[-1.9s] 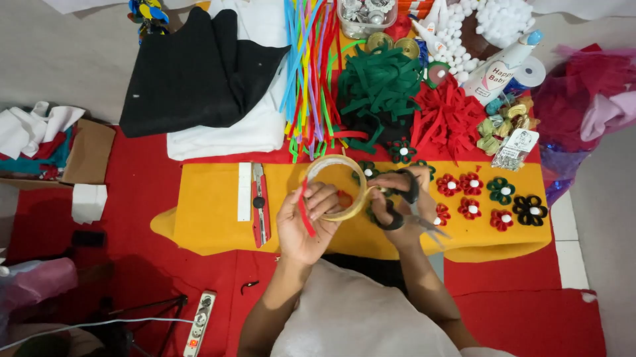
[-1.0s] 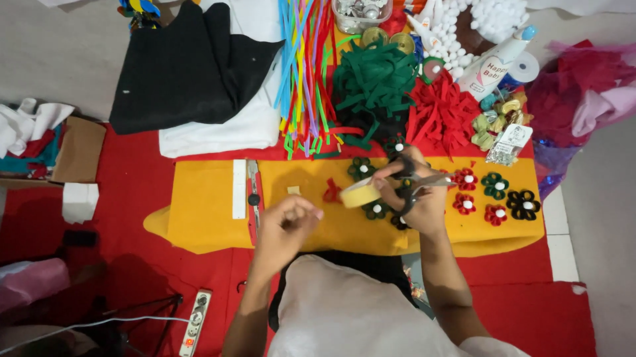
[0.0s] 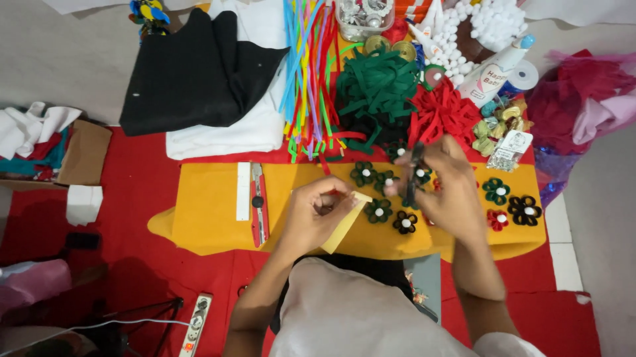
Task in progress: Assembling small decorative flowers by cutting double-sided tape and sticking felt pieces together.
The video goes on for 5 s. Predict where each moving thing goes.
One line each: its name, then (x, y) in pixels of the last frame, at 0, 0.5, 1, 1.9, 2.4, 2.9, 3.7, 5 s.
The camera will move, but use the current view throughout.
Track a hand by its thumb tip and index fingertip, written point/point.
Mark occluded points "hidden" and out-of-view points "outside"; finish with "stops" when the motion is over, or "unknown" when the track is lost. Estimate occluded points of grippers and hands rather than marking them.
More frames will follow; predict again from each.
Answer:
roll of double-sided tape: (339, 223) (336, 230) (336, 230) (288, 209) (276, 196) stops
black-handled scissors: (412, 177) (387, 211) (389, 213) (389, 196) (382, 210) (410, 171) (413, 113) (413, 113)
red felt strip: (325, 166) (325, 166) (325, 166) (325, 166) (325, 166) (325, 166) (336, 167) (354, 166)
small piece of tape: hidden hidden hidden (360, 177) (349, 200) (315, 180) (315, 147) (327, 157)
left hand: (355, 199)/(354, 196) (348, 197)/(345, 211) (345, 193)/(344, 217) (289, 195)/(289, 171) (344, 205)/(340, 196) (301, 181)/(310, 180) (332, 183)/(308, 149) (348, 187)/(325, 158)
right hand: (394, 178)/(403, 164) (390, 235)/(406, 222) (398, 232)/(406, 228) (391, 210)/(404, 209) (388, 224)/(398, 215) (409, 192)/(423, 164) (376, 163)/(391, 167) (369, 146)/(370, 148)

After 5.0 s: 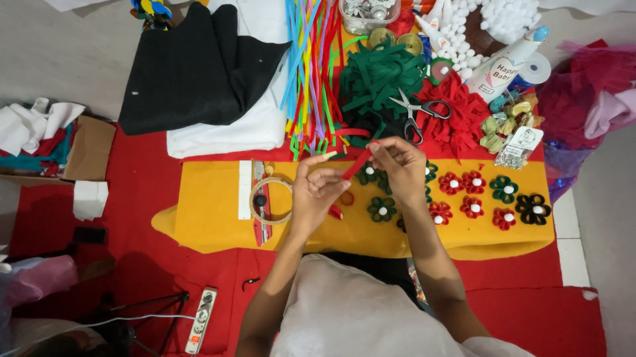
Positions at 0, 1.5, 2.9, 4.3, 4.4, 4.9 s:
red felt strip: (356, 166) (365, 185) (367, 189) stops
small piece of tape: (329, 156) (339, 179) (378, 158) hidden hidden hidden
left hand: (350, 186)/(327, 156) (361, 198)/(335, 177) (371, 207)/(368, 196) (373, 201)/(368, 201) (377, 202)/(371, 200) (370, 205)/(371, 204)
right hand: (372, 144)/(373, 146) (376, 182)/(373, 170) (362, 200)/(386, 161) (376, 196)/(381, 203) (378, 195)/(382, 203) (382, 205)/(384, 206)

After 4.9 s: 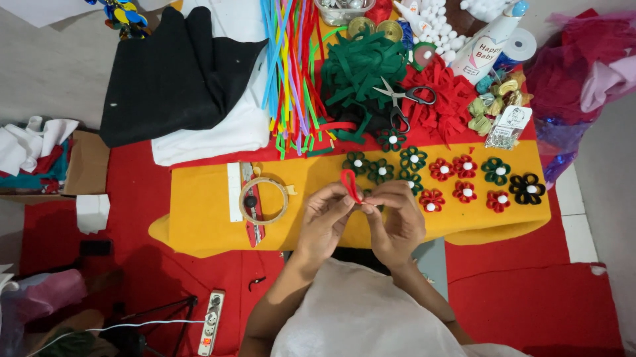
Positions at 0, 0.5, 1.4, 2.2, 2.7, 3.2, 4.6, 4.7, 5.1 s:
red felt strip: (350, 184) (359, 206) (378, 204) (346, 191) (353, 191) (335, 184) (343, 189) (350, 187) (344, 186)
red felt petal loops: hidden hidden (338, 189) (335, 193) (333, 195) (319, 182) (322, 192) (331, 189) (328, 184)
left hand: (355, 199)/(356, 197) (363, 215)/(360, 208) (372, 225)/(368, 209) (340, 192)/(344, 186) (326, 207)/(325, 205) (316, 179)/(312, 169) (327, 205)/(330, 181) (336, 200)/(338, 178) (329, 202)/(328, 171)
right hand: (363, 197)/(366, 199) (372, 203)/(373, 205) (370, 210)/(387, 208) (351, 194)/(352, 189) (361, 197)/(357, 189) (342, 203)/(333, 180) (346, 187)/(348, 184) (355, 183)/(355, 182) (349, 184)/(351, 182)

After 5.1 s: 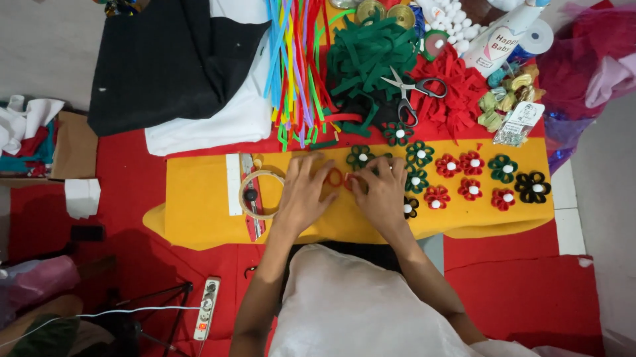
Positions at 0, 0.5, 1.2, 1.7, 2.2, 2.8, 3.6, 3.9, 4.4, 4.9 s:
left hand: (333, 197)/(333, 165) (330, 195)/(335, 172) (317, 194)/(327, 176) (329, 209)/(335, 175) (332, 201)/(335, 178) (319, 203)/(325, 173) (324, 199)/(330, 175) (327, 199)/(332, 175) (327, 202)/(330, 172) (325, 191)/(327, 160)
right hand: (354, 178)/(356, 177) (358, 183)/(359, 179) (345, 180)/(345, 178) (345, 180)/(344, 179) (344, 181)/(343, 179) (352, 197)/(354, 180) (346, 194)/(348, 188) (346, 194)/(349, 189) (362, 180)/(363, 167) (352, 122)/(352, 114)

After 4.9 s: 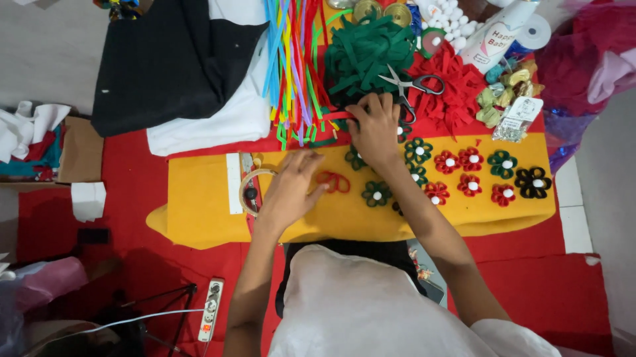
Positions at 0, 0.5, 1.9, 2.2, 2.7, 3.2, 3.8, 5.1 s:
red felt strip: (340, 115) (352, 134) (361, 190) (358, 190) (359, 180) (365, 171) (350, 159) (333, 162)
left hand: (324, 189)/(325, 158) (336, 143)/(329, 120) (368, 179)/(366, 172) (364, 180)/(365, 169) (355, 170)/(354, 161) (358, 171)/(358, 168) (339, 158)/(341, 156) (319, 157)/(322, 154)
right hand: (349, 120)/(349, 112) (364, 140)/(360, 135) (370, 179)/(368, 179) (365, 175)/(367, 178) (359, 193)/(368, 169) (373, 169)/(365, 170) (388, 160)/(385, 158) (406, 136)/(410, 130)

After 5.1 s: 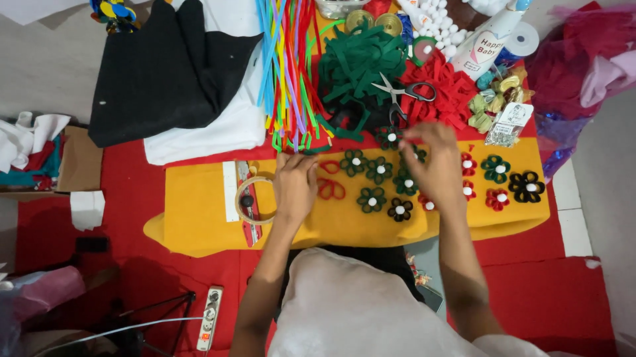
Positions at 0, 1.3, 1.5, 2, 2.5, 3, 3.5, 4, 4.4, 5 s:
roll of double-sided tape: (258, 200) (328, 233) (332, 248) (333, 259) (331, 260) (323, 261) (257, 205) stops
black-handled scissors: (399, 94) (434, 182) (395, 222) (391, 226) (392, 225) (386, 212) (382, 204) (379, 217) (408, 105) (398, 106)
small piece of tape: hidden hidden hidden hidden hidden (360, 204) (353, 196) (343, 206) (324, 190) (344, 199)
left hand: (315, 165)/(318, 162) (334, 275)/(334, 188) (336, 285)/(344, 199) (334, 295)/(348, 209) (332, 297)/(349, 211) (320, 300)/(336, 208) (307, 215)/(296, 184) (337, 206)/(339, 206) (316, 189)/(316, 189) (338, 198)/(338, 197)
right hand: (401, 145)/(405, 138) (411, 202)/(418, 164) (406, 266)/(391, 220) (402, 269)/(394, 230) (399, 262)/(397, 230) (386, 239)/(408, 218) (393, 216)/(399, 209) (390, 233)/(392, 219) (414, 132)/(429, 99) (347, 191)/(344, 200)

